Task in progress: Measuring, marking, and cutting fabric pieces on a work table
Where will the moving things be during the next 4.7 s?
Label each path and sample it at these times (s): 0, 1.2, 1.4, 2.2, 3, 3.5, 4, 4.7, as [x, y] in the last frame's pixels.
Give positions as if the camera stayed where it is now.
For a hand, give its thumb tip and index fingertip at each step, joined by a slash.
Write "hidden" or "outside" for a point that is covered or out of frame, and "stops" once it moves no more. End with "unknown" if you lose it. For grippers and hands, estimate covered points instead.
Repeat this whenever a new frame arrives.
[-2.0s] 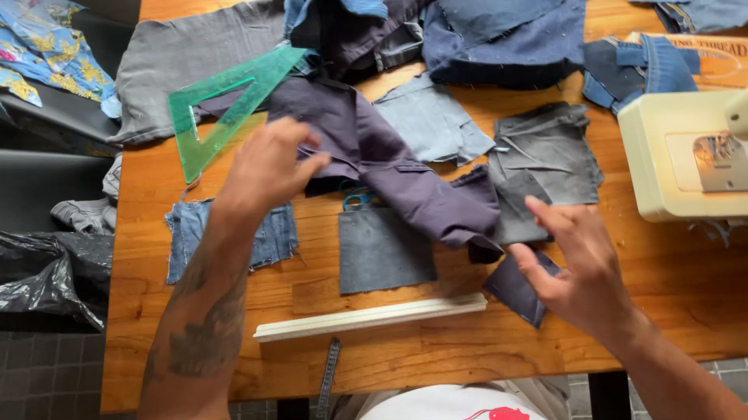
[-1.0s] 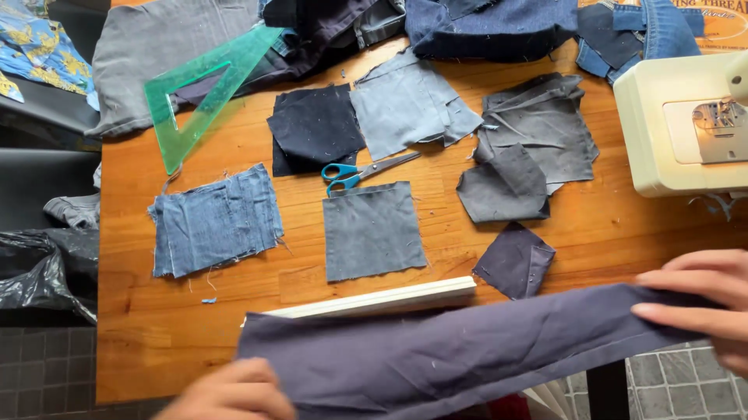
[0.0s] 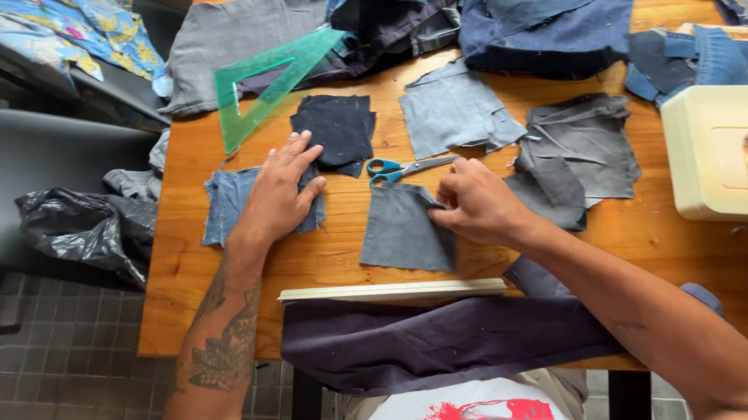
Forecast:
long purple fabric strip: [462, 341] [462, 341] [462, 341] [462, 341] [462, 341] [490, 332] [485, 321] [517, 314]
grey-blue fabric square: [407, 229] [363, 131] stops
stack of blue denim squares: [251, 205] [219, 196] [230, 196] stops
stack of dark navy squares: [335, 132] [291, 121] [289, 135] stops
small purple fabric square: [535, 278] [535, 278] [535, 278] [535, 278] [505, 167] [480, 162] stops
long white ruler: [393, 291] [393, 291] [393, 291] [393, 291] [392, 294] [366, 258] stops
left hand: [323, 179]/[317, 145] [315, 166]/[310, 127] [371, 167]/[370, 132] [420, 167]/[408, 133] [464, 270]/[467, 274] [403, 338]/[388, 311] [370, 317]/[364, 307] [335, 279]/[309, 264]
right hand: [429, 216]/[449, 204] [413, 111]/[410, 77] [506, 124]/[513, 107] [552, 210]/[581, 194] [514, 170]/[506, 142] [523, 315]/[526, 285] [543, 323]/[548, 307] [657, 364]/[673, 336]

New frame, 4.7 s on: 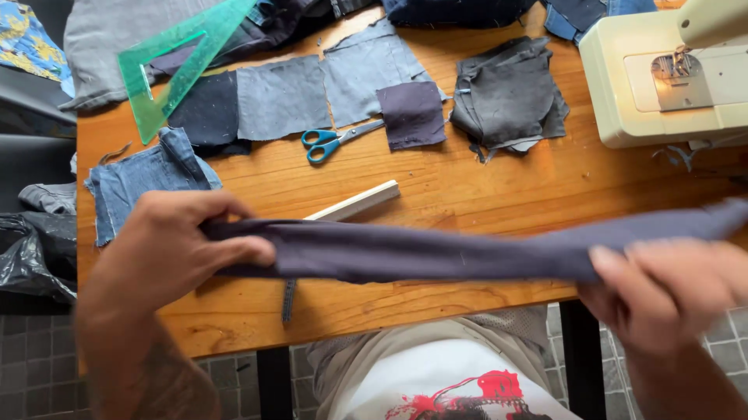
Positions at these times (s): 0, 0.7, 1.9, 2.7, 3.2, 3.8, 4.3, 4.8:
long purple fabric strip: [450, 254] [374, 232] [404, 261] [404, 244] [404, 244] [401, 256] [394, 281] [386, 269]
long white ruler: [306, 222] [306, 222] [306, 222] [292, 184] [276, 154] [269, 163] stops
left hand: [272, 253]/[242, 242] [233, 274]/[255, 267] [265, 244]/[260, 231] [247, 196]/[246, 191] [230, 174]/[230, 166] [352, 300]/[346, 299] [286, 243]/[264, 242] [356, 246]/[344, 217]
right hand: [590, 284]/[601, 255] [536, 210]/[528, 182] [462, 289]/[447, 225] [492, 294]/[492, 202] [502, 310]/[491, 211] [547, 277]/[538, 265] [561, 225]/[543, 213] [545, 211]/[547, 186]

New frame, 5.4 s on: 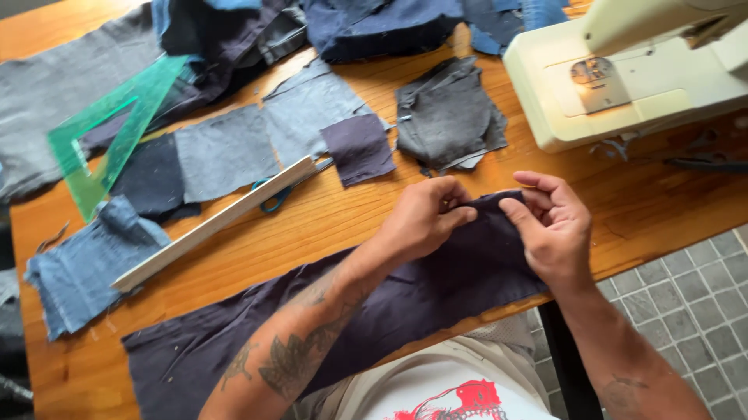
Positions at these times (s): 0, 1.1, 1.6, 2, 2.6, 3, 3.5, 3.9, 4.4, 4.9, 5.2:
long purple fabric strip: [362, 309] [359, 301] [365, 305] [365, 305] [369, 303] [363, 291] stops
left hand: [473, 217]/[470, 206] [396, 233]/[363, 237] [361, 254]/[330, 259] [273, 294]/[243, 308] [184, 324]/[151, 340] [150, 285]/[132, 297] [131, 313]/[123, 307] [398, 291]/[387, 245] [342, 283]/[300, 247] [334, 299]/[284, 252] [330, 291]/[286, 251]
right hand: [505, 201]/[519, 174] [503, 192]/[511, 190] [402, 291]/[393, 230] [405, 296]/[403, 224] [425, 288]/[438, 211] [419, 279]/[440, 204] [418, 280]/[439, 205] [390, 299]/[388, 234] [392, 300]/[392, 234] [422, 285]/[443, 208] [464, 257]/[497, 184]

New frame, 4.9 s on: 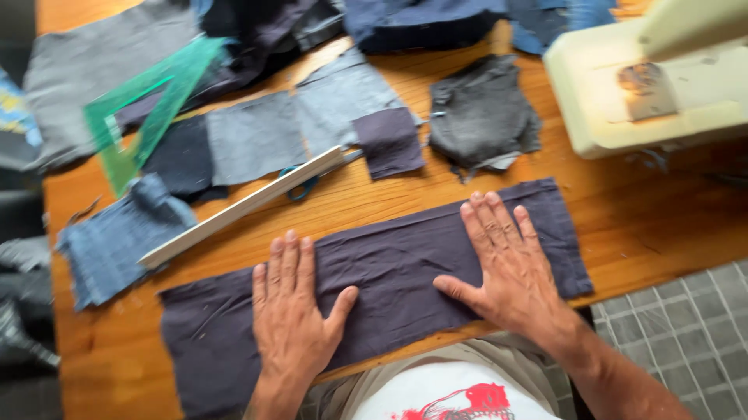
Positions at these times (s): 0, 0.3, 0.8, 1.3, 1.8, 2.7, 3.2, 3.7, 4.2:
left hand: [352, 289]/[306, 239] [350, 281]/[308, 238] [331, 247]/[322, 249] [332, 242]/[326, 232] [297, 253]/[288, 251] [215, 274]/[204, 275] [172, 292]/[155, 285] [204, 200]/[189, 186] [356, 296]/[318, 246]
right hand: [442, 282]/[468, 205] [486, 257]/[526, 185] [368, 307]/[353, 245] [354, 312]/[329, 257] [353, 315]/[328, 260] [354, 316]/[328, 261] [358, 331]/[330, 262] [374, 330]/[353, 249] [411, 301]/[403, 223]

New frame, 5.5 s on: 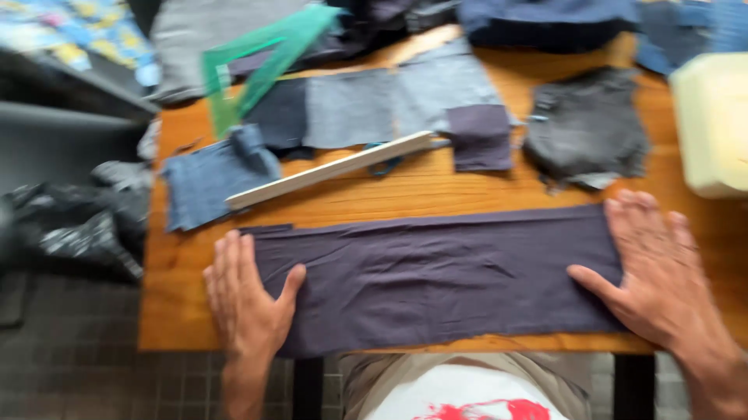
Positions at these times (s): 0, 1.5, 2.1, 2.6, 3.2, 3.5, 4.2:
long purple fabric strip: [444, 280] [451, 284] [434, 287] [424, 291] [420, 296] [418, 302] [421, 303]
teal-handled scissors: [395, 157] [395, 157] [405, 158] [473, 180] [463, 187] [461, 179] [326, 245]
left hand: [295, 271]/[244, 240] [289, 233]/[288, 228] [286, 227]/[289, 226] [273, 255]/[266, 248] [267, 247]/[251, 248] [264, 247]/[253, 241] [271, 258]/[278, 247]
right hand: [577, 273]/[611, 201] [735, 239]/[737, 236] [392, 196]/[390, 176] [487, 209]/[499, 193] [484, 210]/[484, 187] [476, 201]/[463, 178] [365, 246]/[329, 240]

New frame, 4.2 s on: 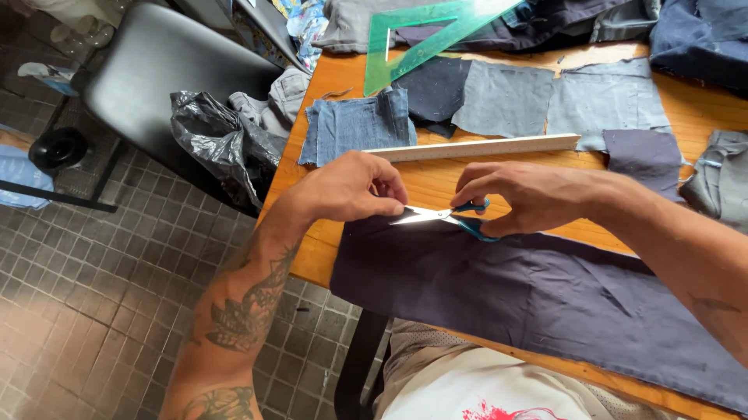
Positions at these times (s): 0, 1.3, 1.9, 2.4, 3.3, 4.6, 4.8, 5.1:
long purple fabric strip: [538, 297] [530, 295] [529, 293] [528, 292] [529, 280] stops
teal-handled scissors: [446, 216] [435, 210] [432, 207] [430, 202] [442, 194] [438, 188] stops
left hand: [398, 210]/[405, 203] [405, 195]/[404, 193] [408, 194]/[405, 192] [410, 189]/[410, 186] [404, 190]/[400, 190] [411, 183]/[409, 179] [415, 182]/[413, 178] [420, 190]/[416, 190]
right hand: [486, 229]/[449, 213] [453, 220]/[440, 218] [452, 215]/[437, 215] [453, 211]/[435, 210] [468, 213]/[449, 200] [466, 206]/[446, 191] stops

